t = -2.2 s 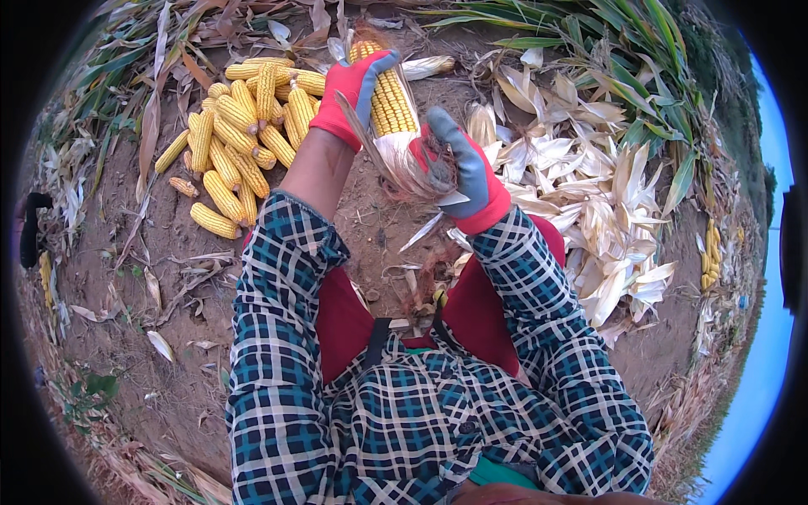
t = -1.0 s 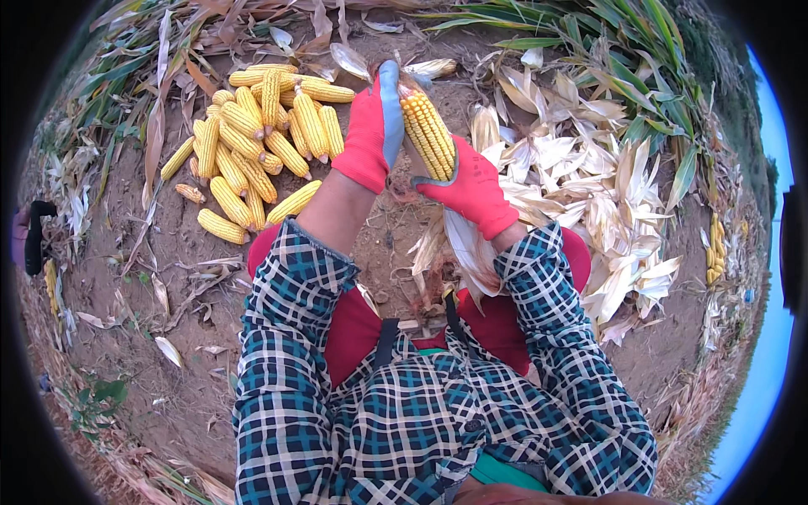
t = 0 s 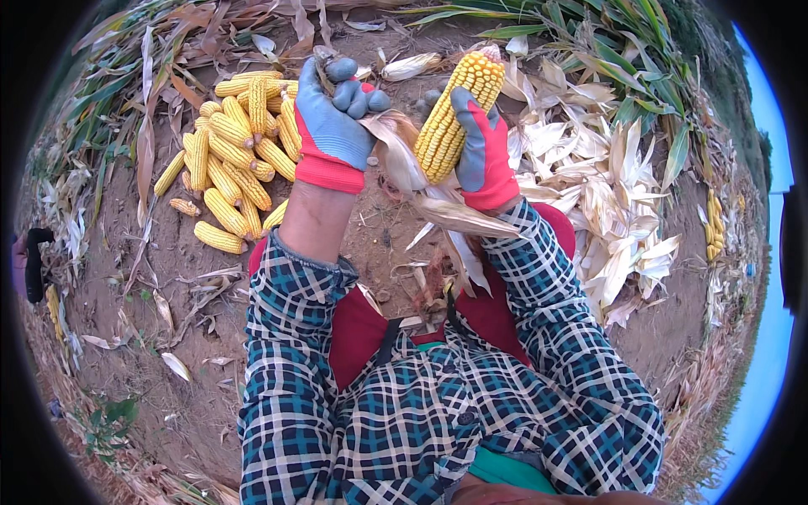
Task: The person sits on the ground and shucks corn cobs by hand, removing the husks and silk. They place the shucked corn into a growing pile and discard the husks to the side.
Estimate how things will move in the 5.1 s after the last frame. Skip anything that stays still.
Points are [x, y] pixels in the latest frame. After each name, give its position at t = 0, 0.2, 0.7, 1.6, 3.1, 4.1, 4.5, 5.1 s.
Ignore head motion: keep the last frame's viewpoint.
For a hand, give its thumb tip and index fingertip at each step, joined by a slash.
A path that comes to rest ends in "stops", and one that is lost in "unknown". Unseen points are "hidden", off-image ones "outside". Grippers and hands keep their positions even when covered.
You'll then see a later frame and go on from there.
large yellow corn cob: [457, 115] [543, 105] [612, 135] [414, 152] [437, 190] [392, 151] [379, 95] [382, 146]
left hand: [309, 59]/[336, 79] [342, 66]/[360, 96] [438, 239]/[441, 207] [405, 107]/[428, 114] [444, 215]/[446, 202] [409, 172]/[405, 161] [390, 90]/[404, 92] [350, 72]/[369, 65]
right hand: [462, 92]/[448, 87] [574, 83]/[549, 79] [615, 127]/[632, 118] [440, 198]/[407, 170] [475, 97]/[458, 90] [627, 141]/[612, 120] [489, 86]/[456, 92] [386, 204]/[389, 170]

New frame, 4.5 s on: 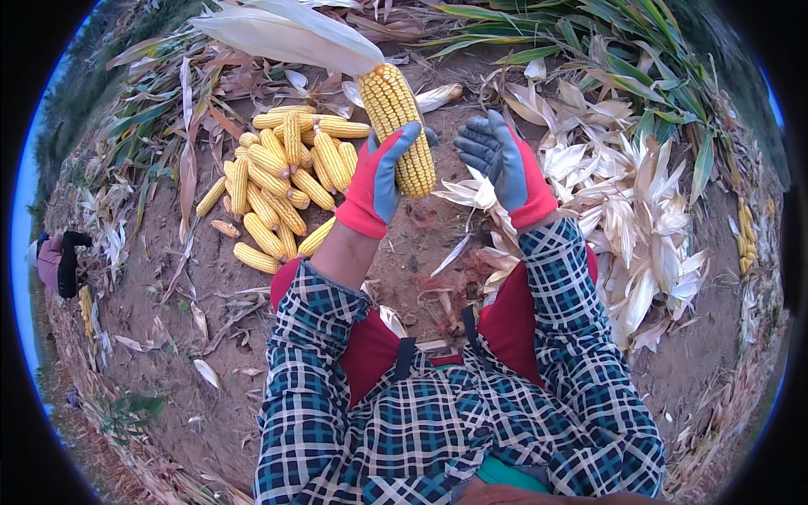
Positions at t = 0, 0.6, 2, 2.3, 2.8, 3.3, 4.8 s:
large yellow corn cob: [398, 130] [405, 176] [461, 237] [477, 240] [433, 186] [396, 157] [473, 211]
white inner husk leaves: hidden hidden hidden [491, 148] [442, 93] [403, 61] [583, 102]
left hand: [406, 125]/[421, 126] [371, 111]/[388, 103] [486, 225]/[489, 212] [501, 233]/[508, 215] [454, 176]/[463, 152] [385, 125]/[419, 111] [484, 240]/[484, 205]
right hand: [499, 116]/[471, 123] [408, 229]/[413, 198] [511, 134]/[491, 127] [569, 120]/[548, 126] [627, 115]/[578, 82] [411, 208]/[398, 196] [563, 112]/[542, 150]

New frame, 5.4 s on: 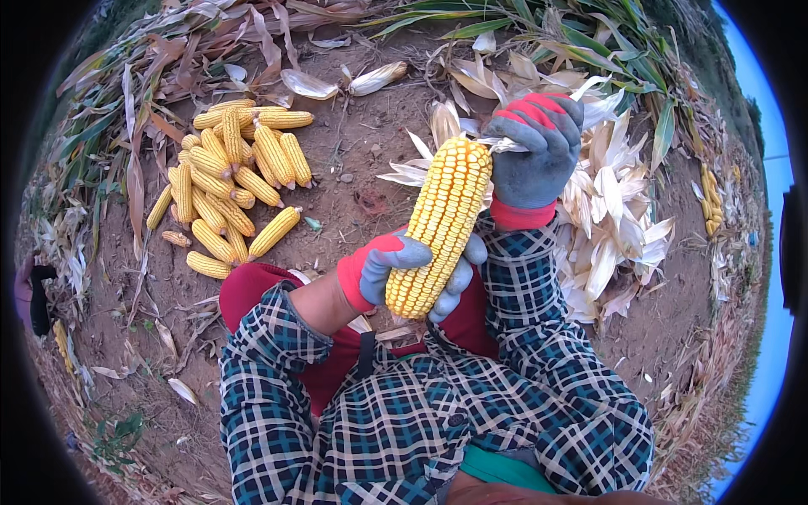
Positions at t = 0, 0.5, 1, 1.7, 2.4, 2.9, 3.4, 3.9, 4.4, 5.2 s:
large yellow corn cob: [439, 227] [432, 201] [398, 245] [259, 163] stops
splayed white husk cluster: [435, 165] [435, 165] [435, 165] [435, 165] [435, 165] [423, 186] [433, 211] stops
white inner husk leaves: [574, 107] [547, 88] [423, 171] [424, 167] hidden hidden hidden hidden hidden hidden
left hand: [421, 254]/[479, 253] [430, 226]/[454, 209] [386, 270]/[382, 237] [386, 272]/[385, 231] [367, 263]/[373, 213] [366, 273]/[370, 217] [373, 273]/[376, 221] [371, 277]/[372, 230] [370, 286]/[370, 243] [375, 296]/[376, 251]
right hand: [586, 104]/[574, 109] [547, 84]/[492, 85] [430, 192]/[426, 220] [434, 185]/[414, 209] [518, 76]/[502, 78] [421, 185]/[429, 176] [419, 131]/[415, 137] [430, 147]/[456, 127] [398, 148]/[408, 130] [441, 145]/[468, 141]

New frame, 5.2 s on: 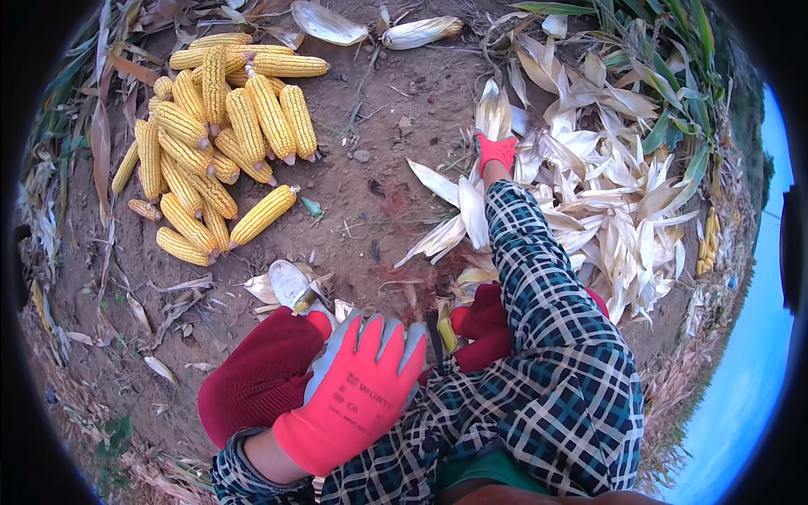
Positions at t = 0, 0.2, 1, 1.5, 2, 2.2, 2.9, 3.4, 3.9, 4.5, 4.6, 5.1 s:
corn ear in pale husk: [422, 33] [422, 33] [422, 33] [435, 31] [419, 40] [428, 78] [505, 366] [557, 381] [581, 418] [366, 360] [405, 392] [519, 407]
left hand: [405, 386]/[413, 335] [403, 386]/[417, 332] [385, 443]/[381, 394] [324, 390]/[327, 350] [344, 402]/[348, 360] [379, 440]/[376, 385] [508, 259]/[501, 198] [509, 286]/[518, 255] [506, 387]/[521, 302] [269, 254]/[409, 187] [309, 281]/[433, 212] [451, 271]/[497, 224]
right hand: [480, 131]/[512, 133] [491, 131]/[506, 138] [507, 82]/[508, 87] [411, 29]/[418, 45] [419, 48]/[411, 60] [445, 94]/[418, 101] [476, 312]/[525, 231] [540, 256]/[516, 186] [703, 189]/[679, 150] [621, 163]/[630, 152] [634, 162]/[657, 171] [630, 207]/[595, 147]

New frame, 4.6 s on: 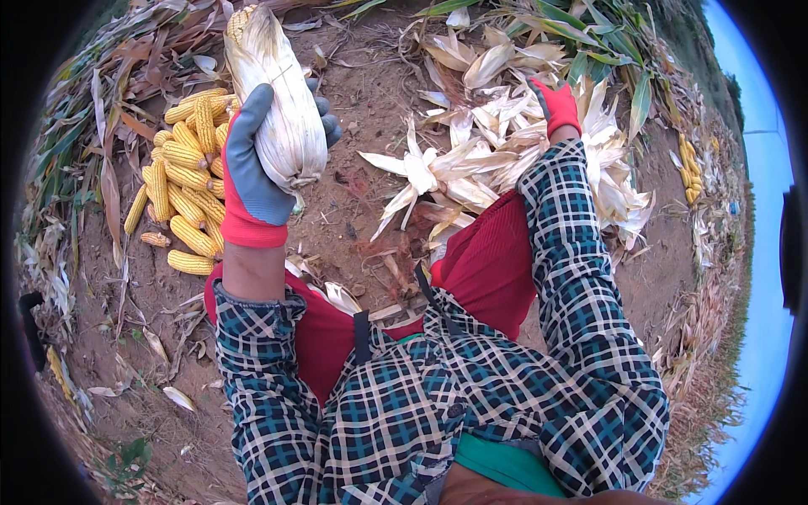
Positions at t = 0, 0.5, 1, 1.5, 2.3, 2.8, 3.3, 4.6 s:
corn ear in pale husk: [275, 98] [323, 91] [406, 99] [378, 71] [402, 73] [385, 66] [377, 64] [220, 90]
left hand: [251, 92]/[305, 83] [318, 101]/[356, 96] [392, 129]/[415, 131] [399, 144]/[362, 105] [387, 151]/[358, 96] [370, 138]/[331, 86] [350, 130]/[315, 73] [168, 90]/[197, 75]
right hand: [527, 79]/[559, 82] [442, 57]/[423, 50] [398, 58]/[393, 61] [389, 50]/[396, 42] [496, 27]/[441, 8] [433, 37]/[417, 31] [448, 31]/[434, 32] [529, 41]/[510, 27]

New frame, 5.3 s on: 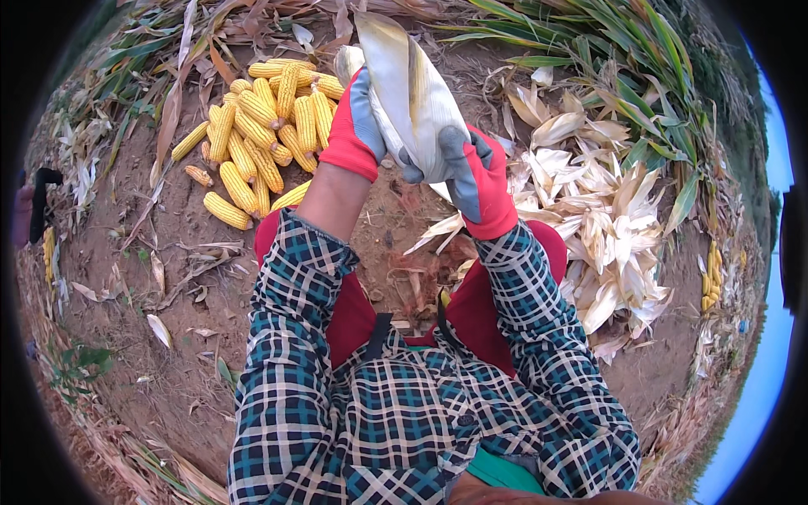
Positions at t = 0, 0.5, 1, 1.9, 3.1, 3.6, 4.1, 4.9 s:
corn ear in pale husk: [385, 116] [409, 105] [405, 100] [401, 101] [500, 151] [499, 135] [490, 130] [484, 135]
long cream husk leaf: [412, 95] [589, 179] hidden hidden hidden hidden hidden hidden
left hand: [371, 65]/[392, 59] [379, 48]/[415, 56] [400, 59]/[418, 62] [379, 66]/[413, 71] [491, 176]/[471, 106] [482, 202]/[481, 150] [468, 198]/[471, 142] [450, 197]/[463, 141]
right hand: [450, 132]/[427, 119] [643, 123]/[637, 104] [423, 141]/[427, 116] [524, 110]/[479, 107] [531, 118]/[511, 102] [548, 115]/[533, 98] [549, 120]/[540, 109] [541, 134]/[534, 134]

